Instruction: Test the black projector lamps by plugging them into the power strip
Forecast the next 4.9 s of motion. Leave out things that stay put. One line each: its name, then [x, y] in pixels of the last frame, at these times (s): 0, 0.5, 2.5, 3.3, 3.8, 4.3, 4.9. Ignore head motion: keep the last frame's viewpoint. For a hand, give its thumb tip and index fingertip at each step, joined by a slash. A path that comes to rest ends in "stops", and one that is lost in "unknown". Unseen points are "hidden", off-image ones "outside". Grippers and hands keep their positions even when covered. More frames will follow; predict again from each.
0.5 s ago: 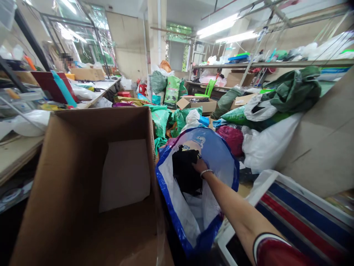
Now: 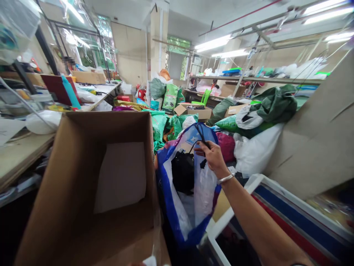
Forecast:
black projector lamp: [185, 182] [185, 184] [168, 251] hidden hidden [93, 250] [96, 248]
right hand: [198, 142]/[197, 144] [197, 158]/[198, 163] [205, 182]/[201, 194] unknown

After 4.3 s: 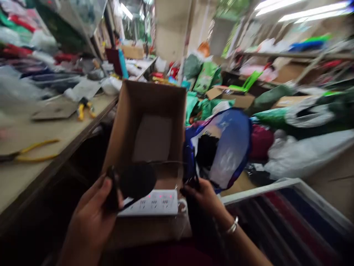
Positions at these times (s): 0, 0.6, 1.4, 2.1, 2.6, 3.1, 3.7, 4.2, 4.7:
black projector lamp: [136, 180] [137, 180] [143, 177] [134, 195] [131, 188] [126, 183] [139, 194] [134, 199] [133, 199]
yellow-handled needle-nose pliers: [21, 154] [21, 154] [21, 154] [21, 154] [21, 154] [21, 154] [64, 149] [144, 170] [157, 193]
left hand: [109, 184]/[115, 184] [114, 179]/[117, 182] [125, 174]/[126, 180] [154, 200]/[136, 188] [157, 194]/[144, 182] [125, 186]/[123, 182] [122, 197]/[134, 193] [131, 195]/[140, 191] [141, 199]/[146, 193]
right hand: [183, 191]/[183, 192] [175, 200]/[167, 204] [173, 205]/[171, 204] [172, 183]/[174, 188] unknown

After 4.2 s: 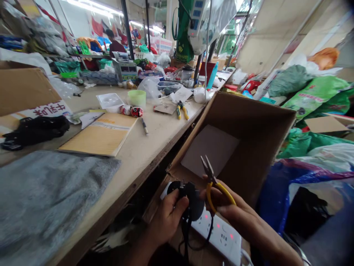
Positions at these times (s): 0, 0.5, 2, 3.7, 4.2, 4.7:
black projector lamp: [186, 199] [185, 200] [201, 220] hidden hidden [186, 176]
yellow-handled needle-nose pliers: [213, 183] [220, 216] [222, 210] [139, 148] stops
left hand: [188, 196]/[190, 195] [195, 206]/[196, 202] [185, 205]/[188, 216] unknown
right hand: [219, 208]/[206, 185] [220, 230]/[210, 204] [217, 218]/[206, 195] unknown

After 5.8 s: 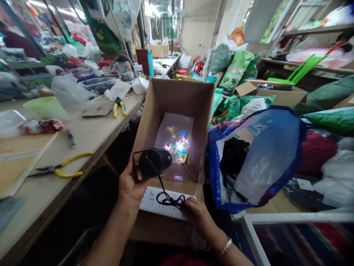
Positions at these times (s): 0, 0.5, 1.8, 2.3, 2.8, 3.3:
black projector lamp: [154, 162] [158, 154] [169, 170] [191, 199] [199, 214] [198, 217]
left hand: [133, 159]/[136, 164] [138, 147]/[143, 155] [162, 166]/[161, 172] [195, 227]/[183, 233] outside/[193, 195] [188, 263]/[195, 246]
right hand: [184, 209]/[183, 215] [181, 209]/[178, 210] [187, 194]/[190, 198] [208, 187]/[185, 195] [217, 225]/[199, 198] [236, 201]/[205, 190]

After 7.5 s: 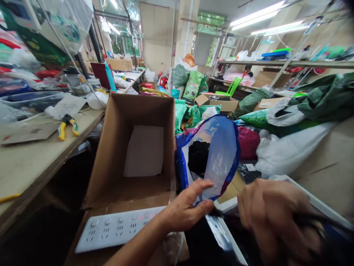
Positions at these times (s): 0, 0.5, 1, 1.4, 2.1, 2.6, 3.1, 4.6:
black projector lamp: hidden [186, 249] outside outside [104, 242] [96, 243] [106, 229] [131, 195]
left hand: [214, 205]/[217, 185] [174, 245]/[181, 234] outside [111, 253]/[122, 248] [50, 233]/[50, 261] [46, 247]/[51, 253] [63, 237]/[66, 242] [101, 191]/[104, 196]

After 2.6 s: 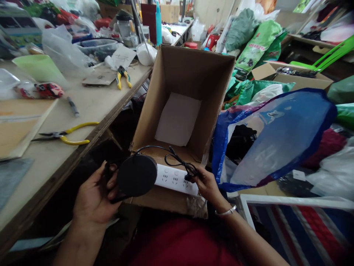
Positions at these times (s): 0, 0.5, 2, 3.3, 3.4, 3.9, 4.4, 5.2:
black projector lamp: [136, 176] [142, 170] [161, 154] [166, 160] [166, 160] [172, 159] [187, 170] [196, 181]
left hand: [109, 165]/[113, 170] [117, 163]/[120, 167] [141, 142]/[143, 147] [147, 145]/[148, 153] [147, 145]/[148, 154] [155, 153]/[156, 164] [188, 198]/[192, 193] [174, 189]/[172, 158]
right hand: [192, 175]/[191, 176] [193, 179]/[191, 180] [184, 186]/[181, 183] [182, 182]/[181, 180] [182, 181]/[181, 180] [194, 173]/[192, 170] [204, 184]/[192, 171] [201, 201]/[207, 173]

